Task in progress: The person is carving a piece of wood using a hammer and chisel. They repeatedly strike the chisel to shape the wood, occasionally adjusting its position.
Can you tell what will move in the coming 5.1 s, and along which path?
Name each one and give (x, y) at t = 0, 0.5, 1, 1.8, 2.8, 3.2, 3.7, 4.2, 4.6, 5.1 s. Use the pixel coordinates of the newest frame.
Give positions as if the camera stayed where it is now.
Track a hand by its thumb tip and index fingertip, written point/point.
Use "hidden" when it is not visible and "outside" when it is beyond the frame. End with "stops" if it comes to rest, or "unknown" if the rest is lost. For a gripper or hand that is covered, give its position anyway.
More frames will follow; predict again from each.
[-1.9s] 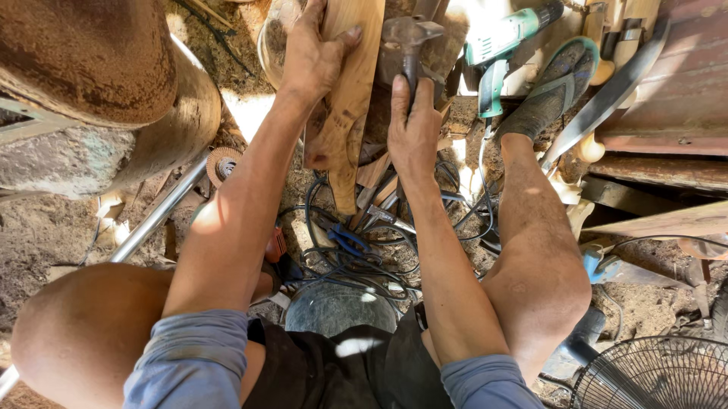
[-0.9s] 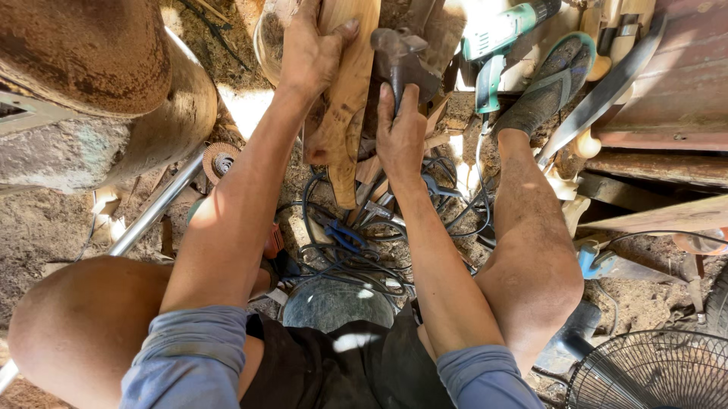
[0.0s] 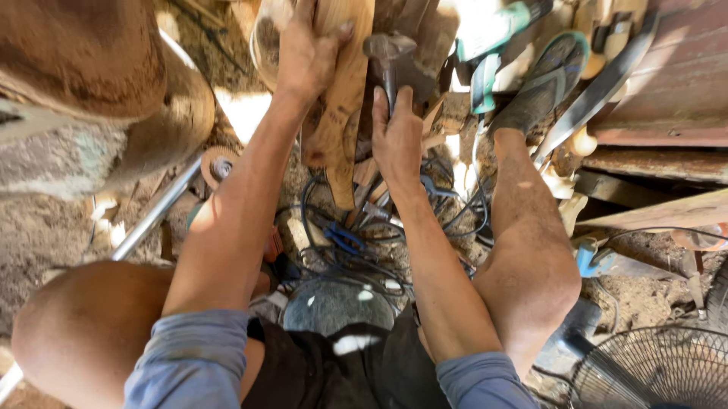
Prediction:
curved blade-shaped wooden piece: (347, 75) (343, 76) (338, 114) (345, 107) (336, 106) (335, 105) (338, 105) (340, 114) (407, 93) (375, 33)
metal hammer with dark handle: (389, 80) (424, 69) (413, 108) (397, 114) (400, 66) (392, 68) (395, 67) (391, 80) (432, 120) (423, 101)
left hand: (347, 34)/(324, 0) (334, 27)/(317, 28) (361, 87)/(389, 94) (359, 47)/(318, 14) (343, 25)/(333, 11) (339, 21)/(333, 12) (339, 18)/(321, 11) (347, 15)/(331, 9) (388, 91)/(404, 91) (381, 63)/(357, 33)
right hand: (381, 98)/(387, 104) (412, 81)/(403, 98) (414, 107)/(402, 129) (368, 131)/(385, 132) (385, 81)/(387, 91) (377, 85)/(383, 93) (381, 83)/(385, 88) (380, 81)/(385, 92) (454, 93)/(406, 107) (385, 124)/(405, 98)

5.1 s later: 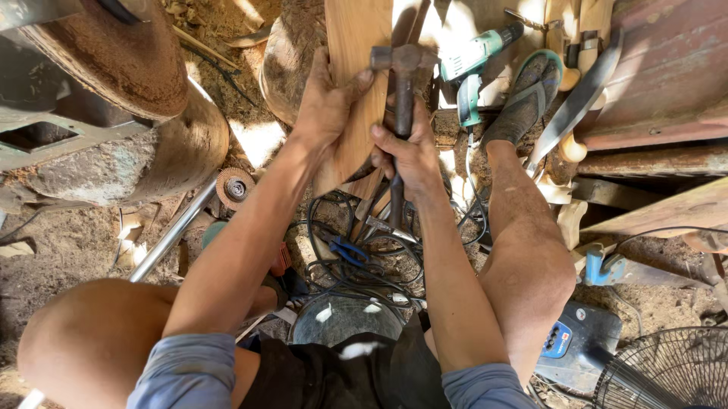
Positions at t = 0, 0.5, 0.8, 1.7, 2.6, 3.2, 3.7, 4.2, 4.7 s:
curved blade-shaped wooden piece: (358, 48) (334, 32) (330, 33) (327, 34) (328, 31) (328, 34) (327, 29) (327, 33) (323, 24)
metal hammer with dark handle: (404, 105) (391, 74) (378, 78) (373, 86) (371, 88) (371, 88) (370, 85) (377, 95) (394, 97)
left hand: (364, 72)/(343, 50) (333, 43)/(312, 25) (335, 40)/(317, 25) (332, 36)/(314, 30) (333, 31)/(313, 31) (332, 40)/(320, 44) (332, 38)/(315, 37) (323, 40)/(288, 37) (330, 40)/(310, 26)
right hand: (371, 125)/(388, 103) (383, 86)/(387, 86) (367, 83)/(376, 89) (361, 94)/(373, 100) (362, 94)/(376, 95) (363, 95)/(374, 96) (360, 92)/(375, 98) (346, 113)/(365, 109) (365, 108)/(380, 113)

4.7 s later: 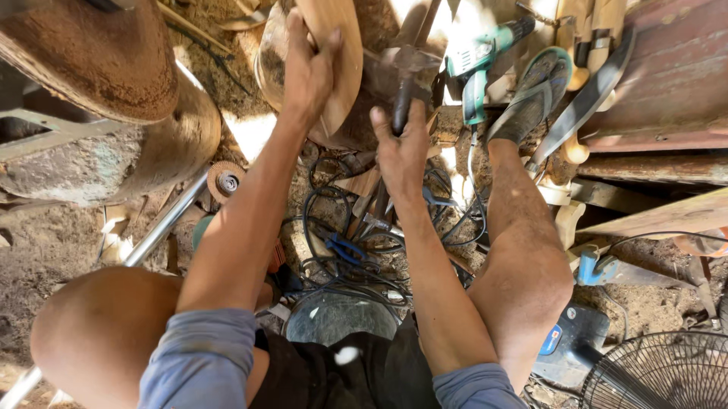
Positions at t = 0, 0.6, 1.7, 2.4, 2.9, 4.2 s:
curved blade-shaped wooden piece: (329, 16) (336, 7) (335, 10) (446, 154) (347, 149) (317, 158)
metal hammer with dark handle: (403, 100) (396, 78) (386, 90) (437, 103) (395, 145) (385, 83)
left hand: (336, 35)/(314, 18) (347, 22)/(331, 39) (349, 19)/(331, 35) (340, 76)/(363, 64) (313, 46)/(317, 49) (345, 57)/(342, 63)
right hand: (372, 111)/(387, 116) (382, 84)/(387, 90) (376, 97)/(384, 101) (462, 130)/(437, 134) (367, 168)/(373, 145) (380, 83)/(394, 82)

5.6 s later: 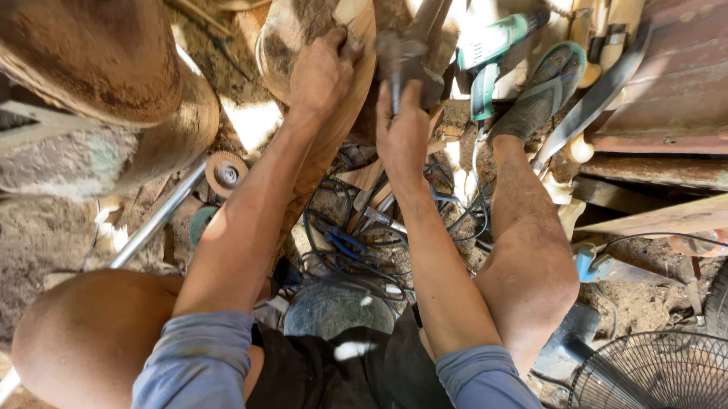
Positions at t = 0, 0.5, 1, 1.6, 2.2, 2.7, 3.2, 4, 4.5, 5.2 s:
curved blade-shaped wooden piece: (323, 145) (324, 150) (344, 168) (338, 200) (337, 150) (358, 135) (346, 46) (343, 8) (367, 23) (364, 21)
metal hammer with dark handle: (396, 86) (405, 87) (442, 98) (467, 94) (506, 102) (554, 134) (439, 131) (444, 98) (419, 82) (397, 79)
left hand: (357, 45)/(351, 55) (357, 52)/(347, 60) (364, 85)/(384, 107) (383, 115)/(402, 138) (373, 104)/(382, 107) (420, 113)/(431, 105) (307, 16)/(274, 8) outside/(347, 6) outside outside
right hand: (387, 94)/(395, 99) (387, 94)/(395, 103) (427, 93)/(421, 112) (441, 90)/(448, 88) (479, 111)/(498, 103) (523, 132)/(535, 111) (410, 134)/(427, 115) (421, 97)/(421, 95) (406, 81)/(413, 86) (391, 79)/(402, 77)

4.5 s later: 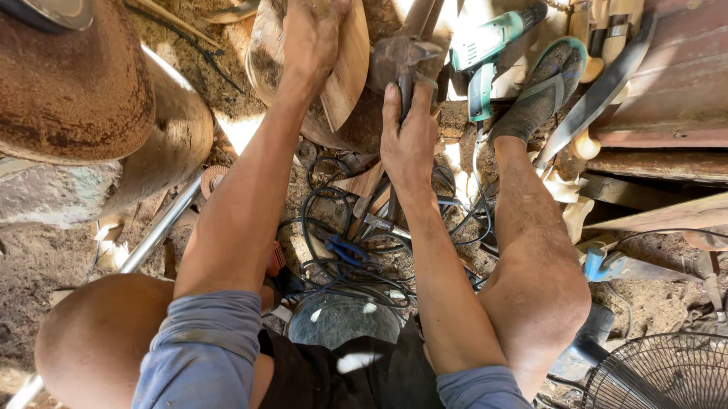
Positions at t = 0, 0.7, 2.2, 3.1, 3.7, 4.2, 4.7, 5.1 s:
curved blade-shaped wooden piece: (350, 28) (346, 28) (343, 15) (362, 26) (363, 13) (367, 11) (365, 11) (383, 2)
metal hammer with dark handle: (406, 89) (383, 87) (422, 91) (396, 71) (412, 70) (414, 71) (410, 83) (452, 100)
left hand: (344, 1)/(322, 5) outside/(319, 0) outside (354, 0)/outside outside outside outside outside
right hand: (392, 89)/(401, 92) (376, 87)/(389, 84) (407, 85)/(405, 95) (390, 77)/(400, 78) (397, 71)/(403, 73) (394, 74)/(398, 77) (393, 84)/(396, 86) (463, 82)/(437, 105)

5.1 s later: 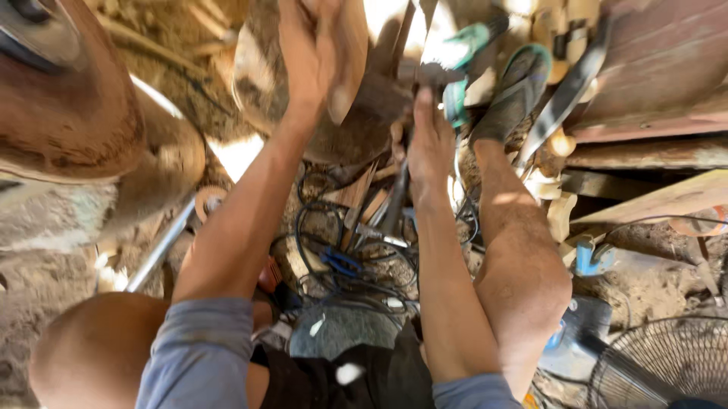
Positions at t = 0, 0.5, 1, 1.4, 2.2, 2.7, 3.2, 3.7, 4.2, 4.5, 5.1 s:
curved blade-shaped wooden piece: (348, 28) (406, 251) (323, 219) (301, 202) (289, 202) (290, 196) (290, 204) (291, 200) (289, 209) (292, 197) (291, 199)
metal hammer with dark handle: (419, 111) (427, 190) (378, 186) (406, 132) (375, 108) (387, 107) (386, 123) (372, 121) (381, 124) (383, 121) (373, 113)
left hand: (334, 10)/outside (366, 205)/(388, 192) (321, 153)/(310, 146) (323, 136)/(309, 125) (322, 131)/(314, 127) (320, 130)/(310, 124) (325, 130)/(316, 123) stops
right hand: (427, 94)/(407, 117) (420, 196)/(392, 185) (357, 197)/(367, 181) (390, 130)/(391, 131) (367, 111)/(375, 110) (373, 112)/(379, 113) (370, 122)/(376, 120) (365, 119)/(374, 120) (364, 120)/(373, 120) (362, 120)/(374, 113) (362, 119)/(371, 122)

